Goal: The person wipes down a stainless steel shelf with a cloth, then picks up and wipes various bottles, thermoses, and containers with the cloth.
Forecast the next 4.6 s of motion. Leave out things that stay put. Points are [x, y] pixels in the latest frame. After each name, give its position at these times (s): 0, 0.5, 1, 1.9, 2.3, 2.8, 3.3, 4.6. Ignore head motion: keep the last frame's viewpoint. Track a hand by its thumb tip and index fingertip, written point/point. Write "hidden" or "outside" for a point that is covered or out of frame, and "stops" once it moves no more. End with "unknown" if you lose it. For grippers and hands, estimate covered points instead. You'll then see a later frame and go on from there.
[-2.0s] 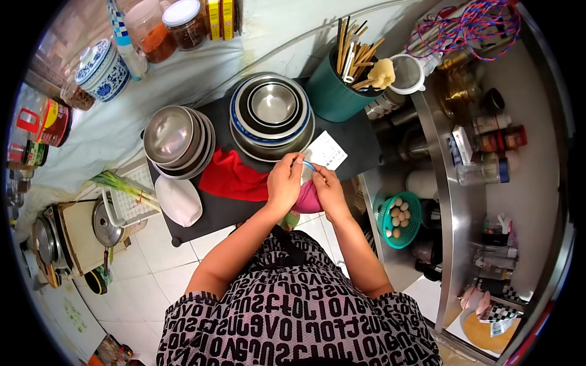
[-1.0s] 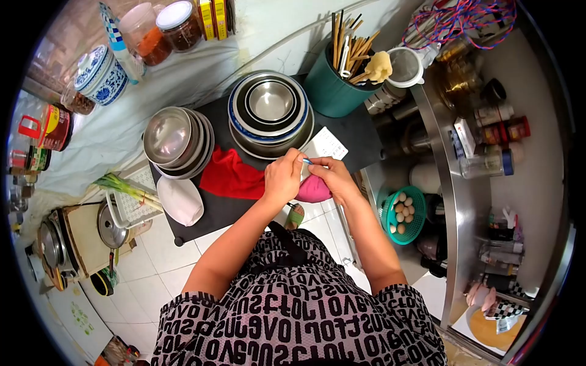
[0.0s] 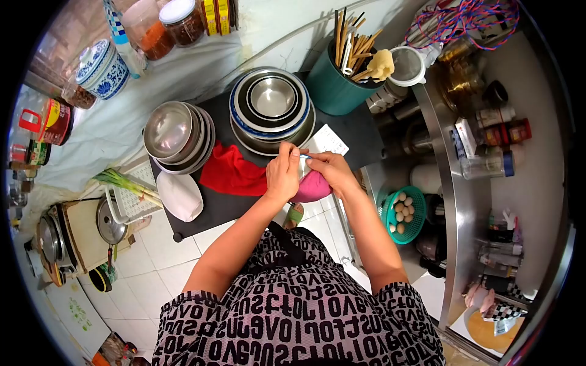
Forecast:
clear bottle with blue-rimmed steel lid: [303, 167] [303, 166] [300, 162] [301, 181] [310, 176] [326, 172] [309, 148] [311, 160]
pink cloth: [313, 188] [314, 184] [310, 183] [310, 199] [371, 183] [338, 187] [327, 179] [331, 192]
left hand: [296, 149]/[296, 150] [298, 152]/[294, 154] [288, 145]/[292, 150] [306, 205]/[297, 159] [316, 201]/[299, 156] [340, 196]/[323, 150] [308, 153]/[310, 137] [315, 170]/[310, 148]
right hand: [307, 162]/[305, 161] [307, 160]/[301, 155] [308, 157]/[313, 146] [316, 164]/[316, 165] [348, 194]/[365, 173] [353, 163]/[332, 149] [318, 168]/[337, 141] [323, 177]/[342, 154]

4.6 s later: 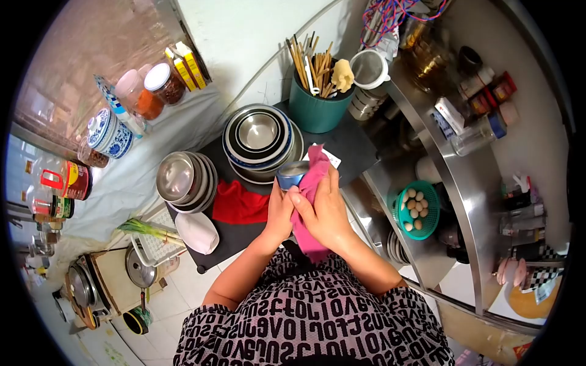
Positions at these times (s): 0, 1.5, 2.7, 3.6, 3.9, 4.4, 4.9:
clear bottle with blue-rimmed steel lid: [292, 178] [294, 200] [287, 197] stops
left hand: [295, 186]/[291, 168] [306, 209]/[282, 182] [301, 205]/[280, 182] [300, 202]/[280, 182] [301, 203]/[280, 182] [303, 203]/[278, 181] [302, 206]/[275, 177]
right hand: [298, 190]/[315, 167] [309, 198]/[301, 187] [300, 194]/[293, 186] [301, 191]/[295, 185] [299, 198]/[294, 186] [299, 196]/[294, 183] [299, 195]/[298, 186]

